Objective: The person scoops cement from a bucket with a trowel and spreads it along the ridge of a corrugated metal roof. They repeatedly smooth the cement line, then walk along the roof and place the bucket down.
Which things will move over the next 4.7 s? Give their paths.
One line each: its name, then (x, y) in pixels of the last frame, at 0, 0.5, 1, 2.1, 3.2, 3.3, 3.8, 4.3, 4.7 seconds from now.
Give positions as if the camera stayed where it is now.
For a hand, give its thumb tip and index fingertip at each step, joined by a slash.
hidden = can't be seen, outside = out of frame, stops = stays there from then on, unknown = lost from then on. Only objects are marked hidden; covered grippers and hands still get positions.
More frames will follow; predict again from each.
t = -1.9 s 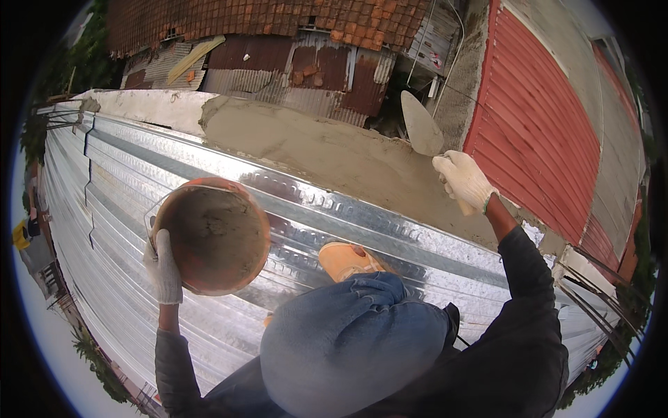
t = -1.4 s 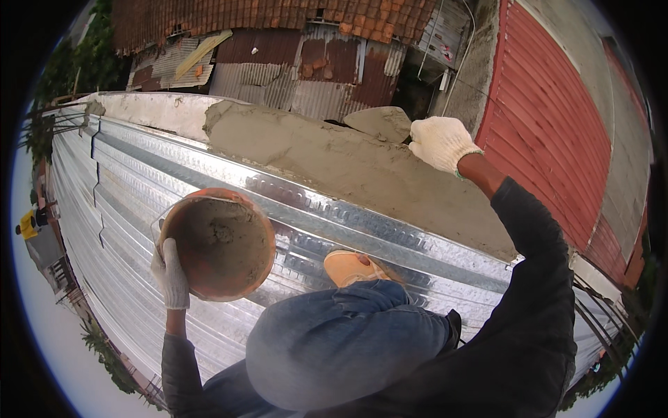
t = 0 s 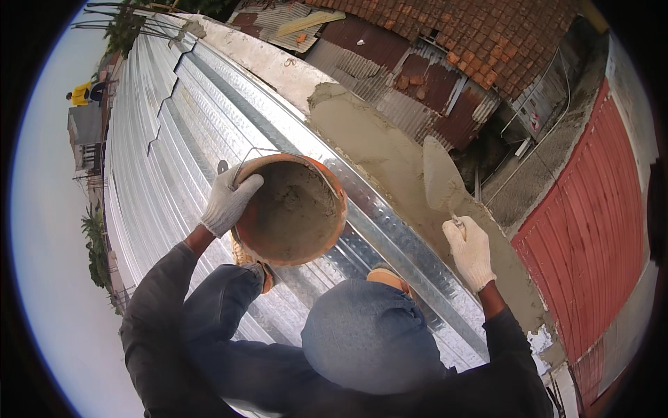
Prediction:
orange cement bucket: (289, 210) (281, 208) (219, 117) (202, 126) (209, 121) (209, 121) (201, 121) (205, 118) (214, 120)
steel trowel with wooden handle: (446, 188) (417, 130) (375, 135) (206, 93) (312, 60) (316, 64) (230, 91) (210, 136) (286, 88)
left hand: (258, 178)/(261, 168) (237, 196)/(250, 172) (187, 116)/(190, 104) (175, 129)/(186, 121) (183, 114)/(192, 111) (182, 115)/(191, 111) (180, 111)/(191, 105) (179, 108)/(191, 103) (178, 117)/(188, 113)
right hand: (447, 226)/(453, 228) (431, 178)/(436, 177) (374, 177)/(378, 181) (219, 111)/(224, 99) (319, 78)/(331, 72) (324, 82)/(336, 76) (238, 111)/(255, 100) (213, 145)/(229, 155) (286, 119)/(302, 115)

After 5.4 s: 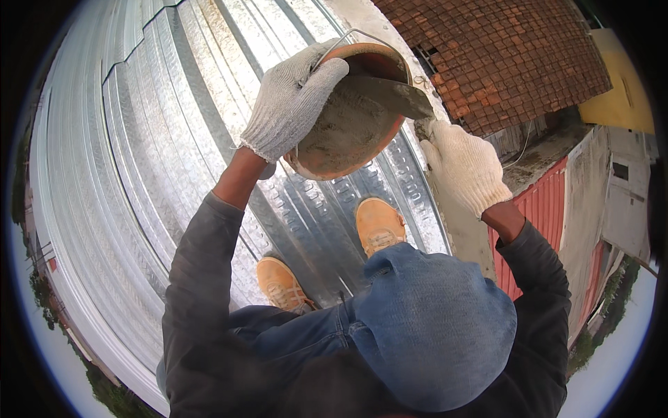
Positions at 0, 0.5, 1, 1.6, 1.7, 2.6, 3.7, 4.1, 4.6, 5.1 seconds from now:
orange cement bucket: (348, 112) (333, 95) (342, 100) (339, 93) (326, 94) (294, 90) (347, 99) (355, 100) (346, 106) (332, 94)
steel trowel with wooden handle: (405, 101) (324, 122) (365, 121) (331, 132) (319, 132) (428, 84) (364, 123) (371, 167) (374, 115) (321, 127)
left hand: (340, 62)/(335, 51) (295, 44)/(299, 42) (328, 47)/(328, 43) (300, 40)/(306, 39) (290, 43)/(298, 42) (229, 60)/(239, 63) (322, 39)/(328, 39) (332, 46)/(330, 37) (326, 55)/(328, 45) (277, 47)/(282, 43)
right hand: (424, 150)/(437, 144) (348, 156)/(361, 166) (384, 152)/(399, 146) (359, 154)/(377, 164) (351, 154)/(368, 169) (429, 118)/(439, 116) (410, 163)/(413, 145) (400, 188)/(412, 210) (394, 148)/(412, 150) (342, 170)/(356, 184)

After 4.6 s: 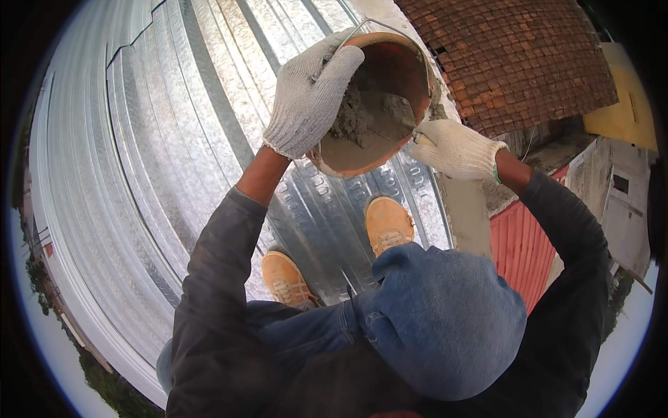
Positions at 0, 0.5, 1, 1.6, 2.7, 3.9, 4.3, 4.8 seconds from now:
orange cement bucket: (371, 104) (353, 90) (320, 82) (312, 84) (309, 82) (302, 85) (306, 83) (300, 82)
steel trowel with wooden handle: (391, 115) (341, 123) (469, 129) (439, 96) (458, 177) (447, 150) (460, 191) (454, 109)
left hand: (356, 50)/(354, 40) (302, 36)/(304, 33) (249, 45)/(260, 46) (249, 43)/(258, 48) (248, 44)/(257, 49) stops
right hand: (411, 150)/(426, 152) (360, 169)/(372, 183) (454, 172)/(463, 173) (463, 109)/(472, 119) (471, 200)/(480, 207) (468, 167)/(474, 168) (478, 206)/(487, 211) (467, 122)/(477, 123)

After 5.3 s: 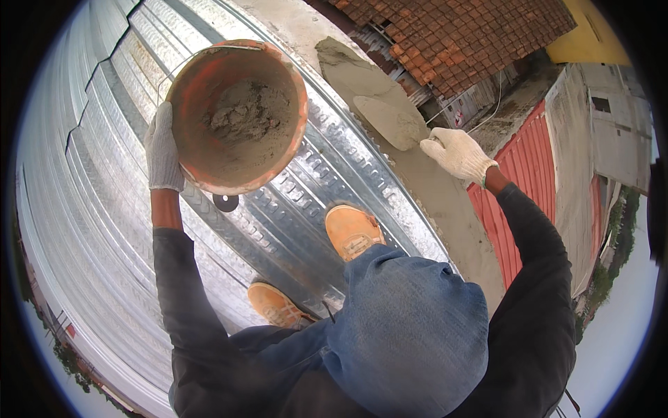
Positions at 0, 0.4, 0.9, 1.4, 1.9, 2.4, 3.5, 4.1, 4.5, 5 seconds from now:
orange cement bucket: (237, 117) (303, 116) (322, 130) (248, 120) (248, 116) stops
steel trowel with wooden handle: (397, 125) (373, 87) (317, 170) (396, 138) (376, 88) (398, 138) (374, 86) (435, 176) (413, 98) (439, 177)
left hand: (164, 105)/(177, 100) (248, 70)/(255, 61) (279, 105)/(267, 83) (175, 118)/(188, 111) (176, 111)/(190, 106) stops
right hand: (427, 142)/(436, 145) (427, 148)/(433, 120) (344, 196)/(361, 207) (403, 187)/(405, 185) (367, 120)/(361, 127) (379, 160)/(372, 169) (354, 105)/(347, 112) (423, 196)/(418, 199) (428, 128)/(430, 121) (456, 207)/(462, 200)

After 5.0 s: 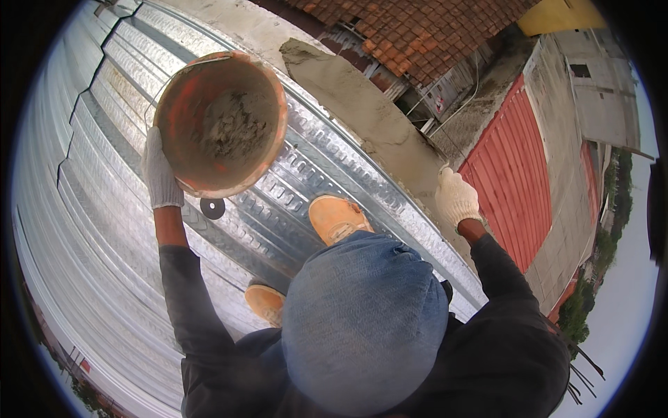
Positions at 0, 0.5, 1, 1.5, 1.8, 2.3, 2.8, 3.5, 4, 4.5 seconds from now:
orange cement bucket: (220, 124) (219, 124) (284, 123) (305, 131) (276, 126) (209, 128) (194, 123) stops
steel trowel with wooden handle: (417, 157) (440, 157) (387, 114) (331, 105) (300, 140) (289, 136) (352, 61) (344, 98) (389, 142) (330, 76)
left hand: (152, 131)/(167, 125) (151, 130)/(166, 125) (232, 90)/(232, 81) (288, 105)/(276, 83) (220, 95)/(226, 85) (145, 139)/(157, 127) (132, 144)/(145, 134) stops
right hand: (439, 184)/(445, 177) (428, 194)/(431, 191) (422, 168)/(429, 147) (363, 138)/(368, 134) (324, 177)/(339, 170) (332, 181)/(339, 190) (352, 116)/(361, 109) (370, 104)/(384, 106) (409, 158)/(421, 160) (359, 81)/(374, 83)

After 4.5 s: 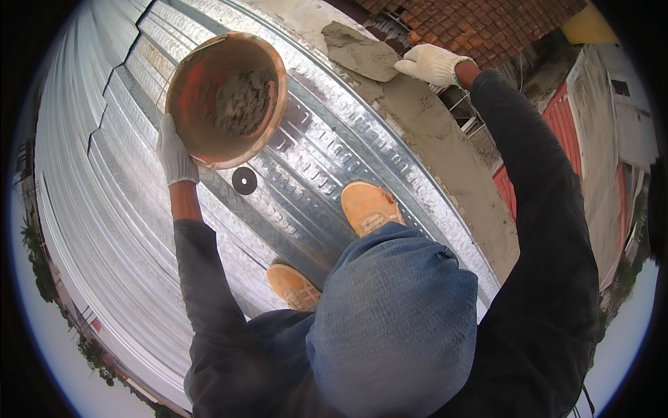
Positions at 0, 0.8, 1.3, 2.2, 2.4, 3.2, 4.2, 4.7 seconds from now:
orange cement bucket: (227, 100) (228, 103) (257, 95) (268, 89) (273, 93) (264, 89) (269, 76) (260, 82)
steel trowel with wooden handle: (373, 62) (370, 36) (375, 19) (295, 47) (287, 110) (279, 72) (328, 55) (387, 109)
left hand: (167, 114)/(179, 107) (169, 114)/(181, 107) (181, 105)/(192, 95) (200, 67)/(214, 58) (207, 66)/(219, 57) (191, 65)/(203, 56) (206, 49)/(216, 43) (186, 66)/(195, 60)
right hand: (401, 69)/(416, 73) (403, 44)/(419, 55) (414, 76)/(414, 66) (345, 101)/(340, 80) (336, 134)/(325, 112) (334, 105)/(326, 85) (363, 115)/(364, 98) (425, 132)/(421, 117)

